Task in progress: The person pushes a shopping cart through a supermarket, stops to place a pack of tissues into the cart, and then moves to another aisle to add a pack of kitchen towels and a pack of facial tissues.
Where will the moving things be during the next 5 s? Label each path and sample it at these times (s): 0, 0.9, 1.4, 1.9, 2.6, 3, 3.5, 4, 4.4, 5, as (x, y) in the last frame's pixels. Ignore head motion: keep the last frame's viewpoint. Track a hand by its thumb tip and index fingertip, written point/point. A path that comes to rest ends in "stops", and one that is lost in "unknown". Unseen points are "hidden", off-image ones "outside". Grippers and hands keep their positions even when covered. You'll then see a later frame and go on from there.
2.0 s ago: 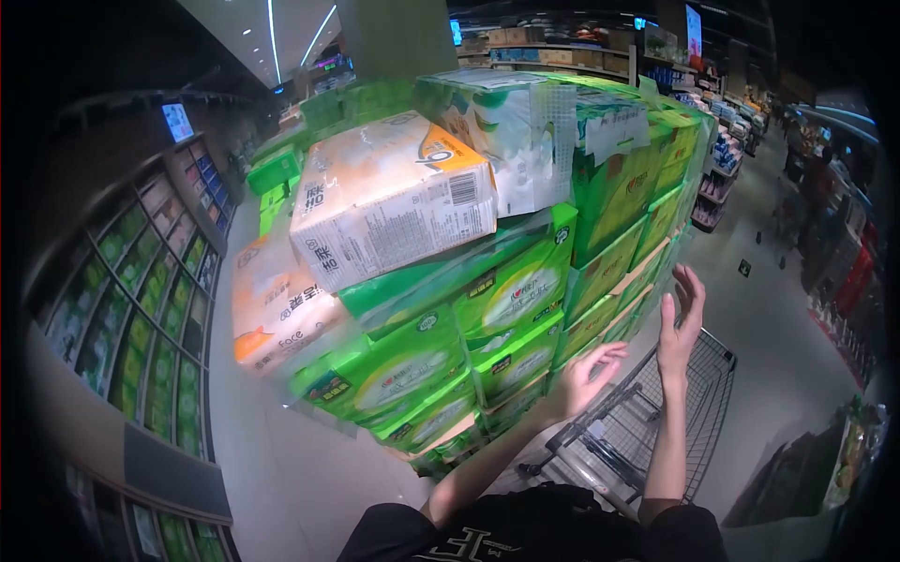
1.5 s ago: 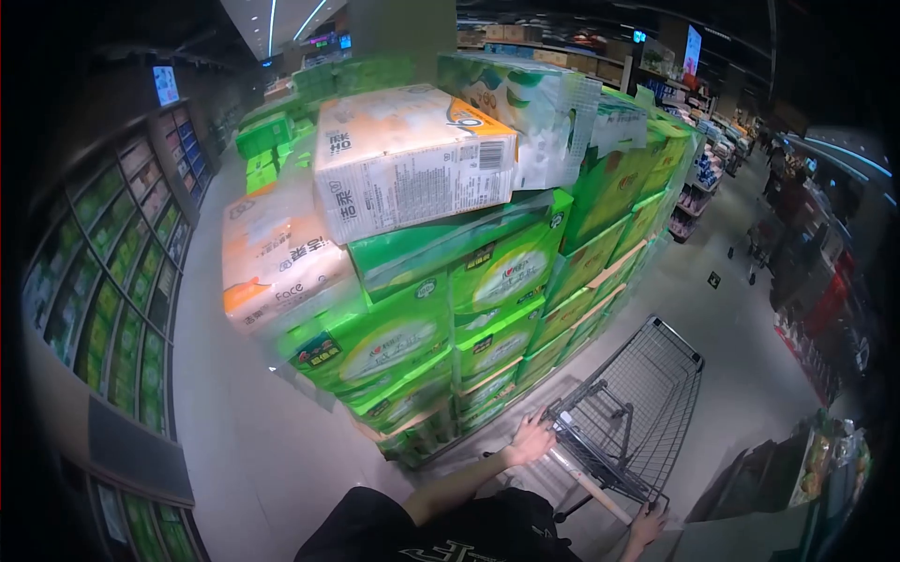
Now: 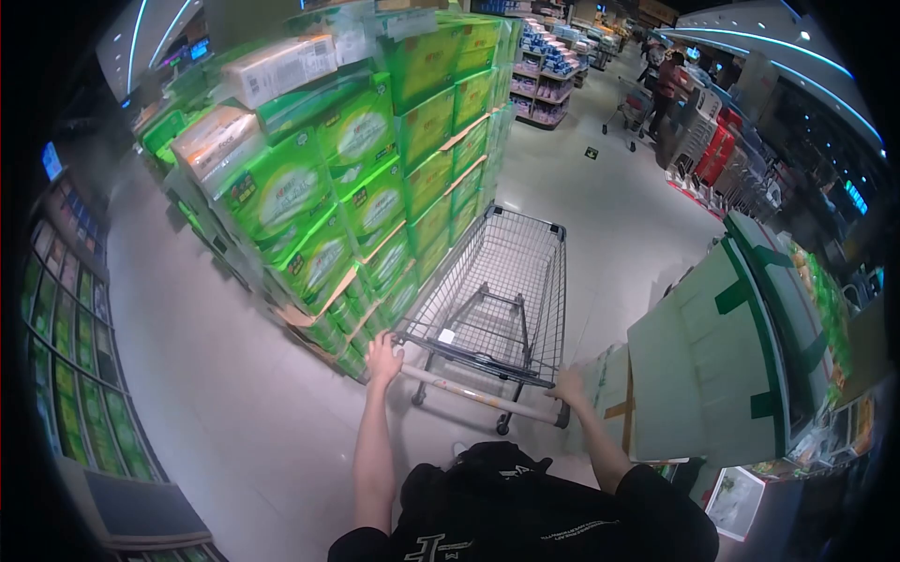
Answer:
metal shopping cart: (495, 309) (434, 469) (399, 506) (357, 527) (285, 534) (232, 531) (189, 521) (160, 506) (144, 488) (131, 477)
left hand: (403, 352)/(395, 335) (352, 514)/(350, 498) outside outside outside outside outside outside (164, 545)/(173, 551) (151, 532)/(158, 537)
right hand: (546, 396)/(563, 366) (528, 494)/(540, 473) (514, 522)/(521, 514) (472, 527)/(482, 516) (421, 501)/(414, 482) (350, 477)/(342, 470) (271, 462)/(262, 451) (223, 459)/(217, 449) (207, 443)/(204, 434) (186, 437)/(186, 432)

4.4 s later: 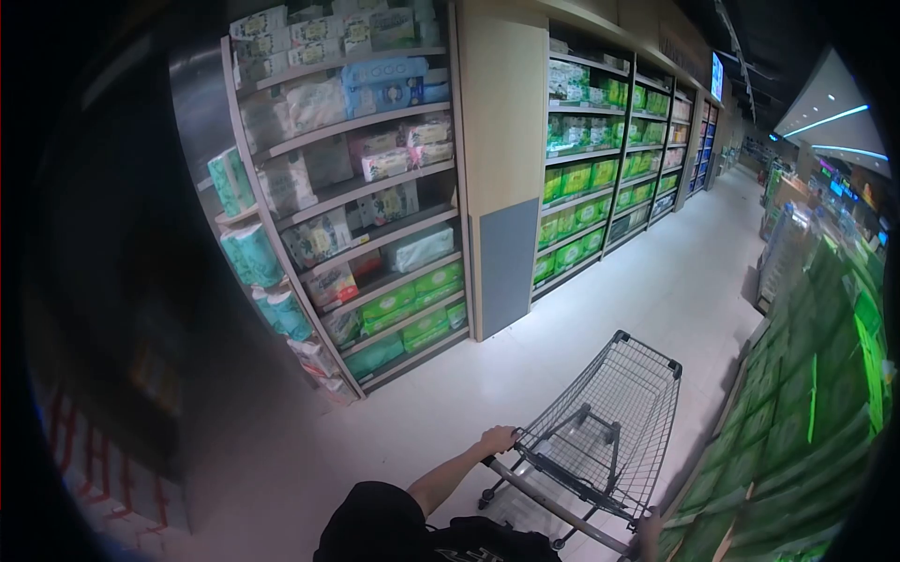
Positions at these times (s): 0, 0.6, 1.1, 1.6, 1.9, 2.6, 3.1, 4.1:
metal shopping cart: (598, 436) (600, 409) (601, 375) (608, 337) (613, 314) (616, 291) (621, 278) (633, 259)
left hand: (520, 433)/(512, 440) (529, 401)/(521, 403) (535, 365)/(526, 369) (543, 317)/(534, 322) (554, 291)/(544, 297) (565, 262)/(553, 271) (577, 254)/(569, 260) (596, 233)/(591, 238)
right hand: (641, 516)/(648, 509) (646, 483)/(650, 480) (652, 445)/(655, 441) (657, 387)/(660, 386) (662, 354)/(663, 353) (661, 317)/(661, 316) (664, 302)/(666, 300) (671, 276)/(672, 275)

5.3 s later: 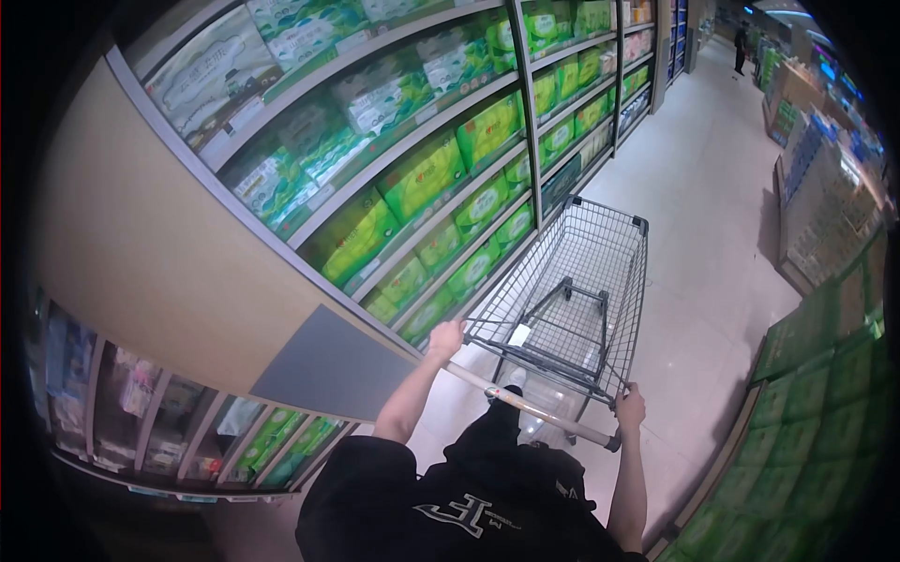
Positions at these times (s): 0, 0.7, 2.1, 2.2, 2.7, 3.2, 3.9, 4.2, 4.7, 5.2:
metal shopping cart: (570, 302) (558, 275) (564, 251) (573, 243) stops
lime green tissue multipack: (422, 176) (422, 176) (422, 176) (422, 176) (421, 177) (419, 169) (436, 168) (432, 175) (438, 163) (520, 171)
left hand: (464, 321)/(461, 321) (460, 245)/(456, 247) (456, 202)/(449, 199) (445, 189)/(440, 181) (387, 175)/(378, 166) (383, 182)/(375, 165) (412, 198)/(396, 175) (387, 198)/(403, 204) (411, 194)/(420, 195) (477, 178)/(481, 182)
right hand: (622, 392)/(629, 385) (587, 337)/(594, 333) (566, 257)/(577, 245) (540, 233)/(546, 220) (440, 169)/(437, 157) (428, 155)/(436, 144) (457, 120)/(483, 133) (455, 143)/(489, 147) (482, 144)/(511, 149) (579, 195)/(601, 213)

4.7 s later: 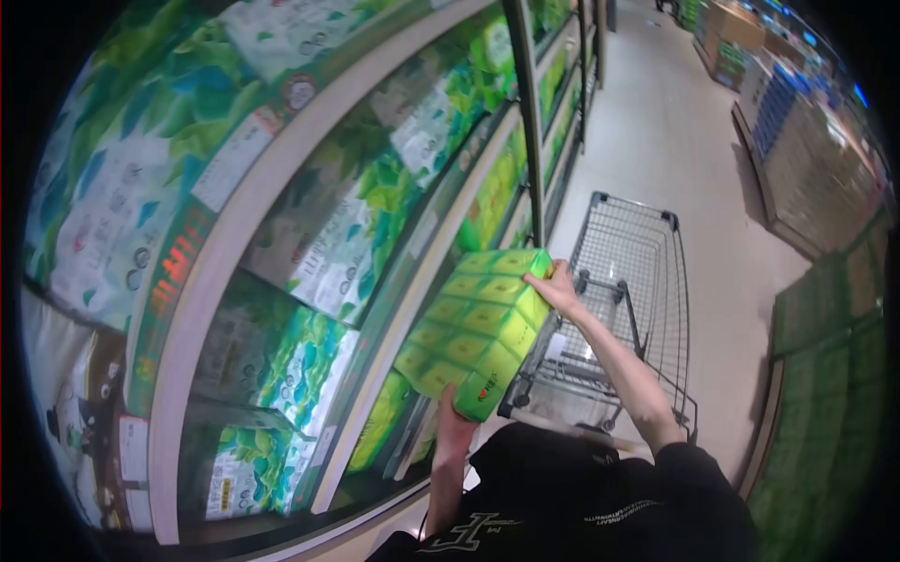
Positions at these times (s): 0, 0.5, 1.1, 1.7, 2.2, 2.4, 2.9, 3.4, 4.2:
metal shopping cart: (619, 309) (619, 309) (619, 309) (619, 309) (619, 309) (619, 309) (620, 315) (628, 284) (627, 255)
lime green tissue multipack: (475, 330) (619, 336) (677, 341) (646, 322) (623, 329) (629, 326) (627, 282) stops
left hand: (461, 397)/(467, 384) (556, 364)/(550, 349) (602, 326)/(605, 332) (584, 322)/(590, 330) (569, 332)/(554, 339) (578, 331)/(563, 333) (553, 379)/(546, 366) (562, 334)/(555, 325) (569, 290)/(565, 280)
right hand: (525, 276)/(555, 262) (675, 339)/(690, 344) (698, 364)/(707, 373) (658, 346)/(668, 357) (645, 364)/(651, 366) (650, 364)/(654, 366) (640, 388)/(642, 385) (647, 350)/(650, 351) (644, 307)/(647, 315)

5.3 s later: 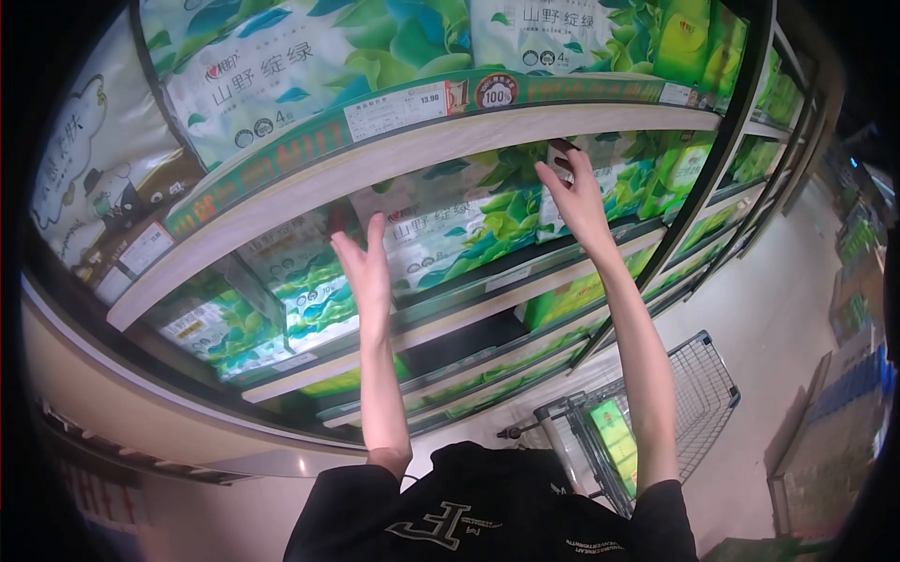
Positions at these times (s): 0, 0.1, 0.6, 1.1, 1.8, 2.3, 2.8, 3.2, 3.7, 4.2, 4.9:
white leaf-print paper pack: (457, 225) (457, 222) (452, 219) (465, 209) (492, 271) (496, 277) (580, 305) (711, 404) (740, 441) (733, 462) (720, 458)
left hand: (370, 218)/(339, 207) (372, 212)/(339, 196) (386, 210)/(348, 199) (402, 268)/(355, 244) (376, 335)/(385, 306) (422, 348)/(413, 316) (512, 452)/(449, 382) (597, 484)/(582, 429) (699, 441)/(702, 413) (690, 452)/(684, 438) (667, 461)/(666, 442)
right hand: (542, 167)/(554, 144) (535, 165)/(552, 147) (524, 150)/(542, 135) (586, 173)/(583, 159) (627, 194)/(594, 207) (609, 218)/(590, 228) (686, 248)/(654, 244) (767, 382)/(745, 381) (751, 486)/(736, 485) (724, 498)/(711, 495) (697, 493)/(681, 496)

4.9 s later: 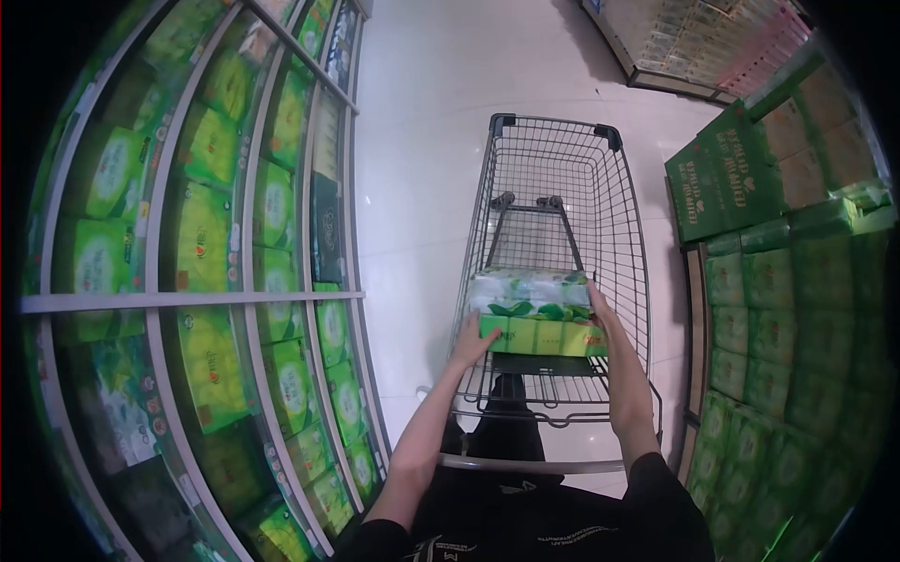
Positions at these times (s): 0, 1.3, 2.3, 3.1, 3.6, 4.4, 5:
metal shopping cart: (541, 274) (496, 237) (486, 200) (505, 158) (517, 137) (554, 104) (567, 71)
white leaf-print paper pack: (530, 295) (497, 395) stops
left hand: (498, 329)/(476, 309) (394, 379)/(386, 368) (390, 301)/(389, 299) (413, 235)/(411, 240) (426, 194)/(422, 201) (456, 123)/(452, 133) (483, 72)/(472, 79)
right hand: (587, 278)/(578, 291) (604, 317)/(612, 290) (598, 312)/(607, 299) (613, 255)/(624, 249) (621, 242)/(634, 241) (633, 205)/(642, 206) (644, 154)/(651, 153)

